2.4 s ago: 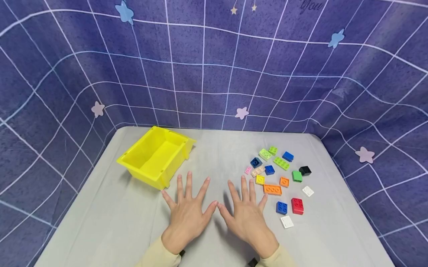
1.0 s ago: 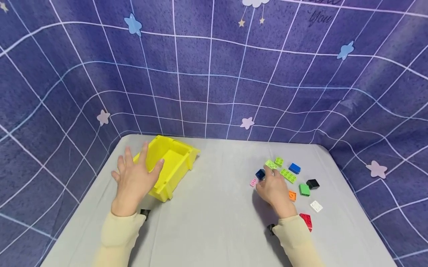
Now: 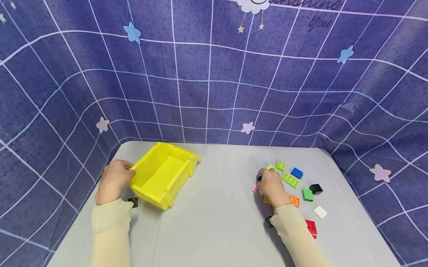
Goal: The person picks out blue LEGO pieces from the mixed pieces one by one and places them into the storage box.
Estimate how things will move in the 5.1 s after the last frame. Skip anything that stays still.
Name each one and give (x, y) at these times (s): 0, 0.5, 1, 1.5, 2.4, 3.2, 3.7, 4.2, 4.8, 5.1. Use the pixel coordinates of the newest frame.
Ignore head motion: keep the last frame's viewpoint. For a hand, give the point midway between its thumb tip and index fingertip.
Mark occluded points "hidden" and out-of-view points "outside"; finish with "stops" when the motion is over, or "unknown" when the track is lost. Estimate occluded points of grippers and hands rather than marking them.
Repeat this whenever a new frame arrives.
dark blue square LEGO brick: (259, 178) (258, 178) (259, 178) (258, 173) (238, 156) (203, 147) (178, 151) (158, 162) (158, 178) (158, 186)
right hand: (254, 179) (254, 181) (254, 182) (251, 174) (229, 155) (194, 145) (169, 151) (153, 166) (157, 172) (154, 174)

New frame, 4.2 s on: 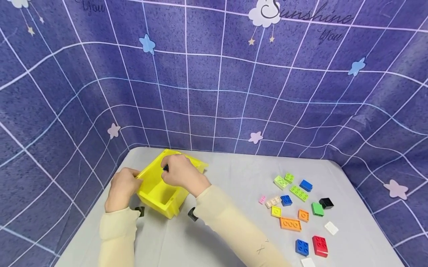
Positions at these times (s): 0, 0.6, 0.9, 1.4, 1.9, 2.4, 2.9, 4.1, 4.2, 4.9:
dark blue square LEGO brick: (166, 168) (165, 184) (165, 192) stops
right hand: (161, 172) (165, 178) (162, 180) (159, 173) (173, 159) (202, 153) (240, 159) (284, 179) (284, 182) (280, 195)

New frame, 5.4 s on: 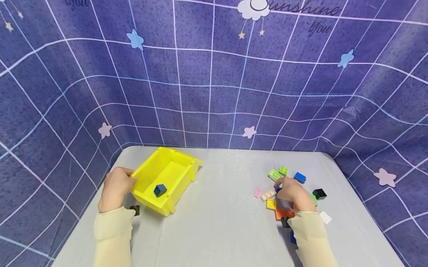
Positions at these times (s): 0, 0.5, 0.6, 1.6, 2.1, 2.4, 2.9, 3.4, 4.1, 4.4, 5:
blue square LEGO brick: (279, 191) (279, 190) (279, 190) (282, 174) (278, 172) (276, 171) (272, 170) (266, 169) (257, 164) (249, 161) (231, 156)
right hand: (273, 193) (273, 195) (273, 195) (274, 175) (271, 173) (270, 172) (266, 171) (260, 170) (251, 165) (243, 163) (226, 159)

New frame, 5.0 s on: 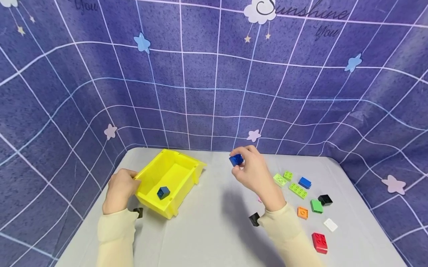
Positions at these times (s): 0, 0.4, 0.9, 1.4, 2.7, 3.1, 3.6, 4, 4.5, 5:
blue square LEGO brick: (236, 159) (218, 157) (194, 159) (175, 160) hidden hidden hidden (172, 181) stops
right hand: (230, 162) (212, 159) (187, 160) (169, 161) (159, 178) (161, 175) (166, 168) (174, 160) (188, 153) (203, 151)

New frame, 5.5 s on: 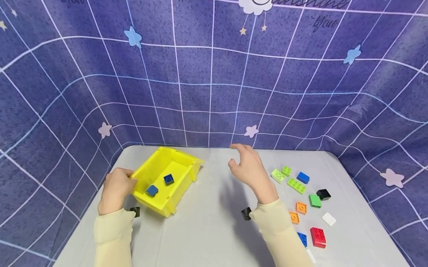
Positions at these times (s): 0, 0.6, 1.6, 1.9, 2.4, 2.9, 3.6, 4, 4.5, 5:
bright blue LEGO brick: (303, 177) (303, 177) (303, 177) (303, 177) (298, 180) (298, 180) (295, 154) (286, 147) (264, 140) (241, 134)
right hand: (226, 153) (264, 157) (294, 171) (294, 173) (294, 176) (294, 177) (289, 156) (278, 148) (256, 140) (233, 135)

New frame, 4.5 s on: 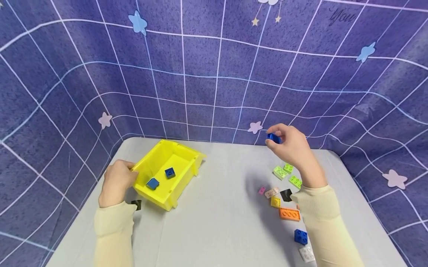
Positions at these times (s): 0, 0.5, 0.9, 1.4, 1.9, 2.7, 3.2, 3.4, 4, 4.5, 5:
bright blue LEGO brick: (274, 138) (251, 131) (235, 131) (216, 127) (191, 132) (161, 146) (157, 162) (157, 166) (168, 189) stops
right hand: (263, 137) (240, 131) (225, 130) (206, 126) (182, 131) (152, 145) (152, 164) (152, 167) (150, 171) (151, 170) (153, 163)

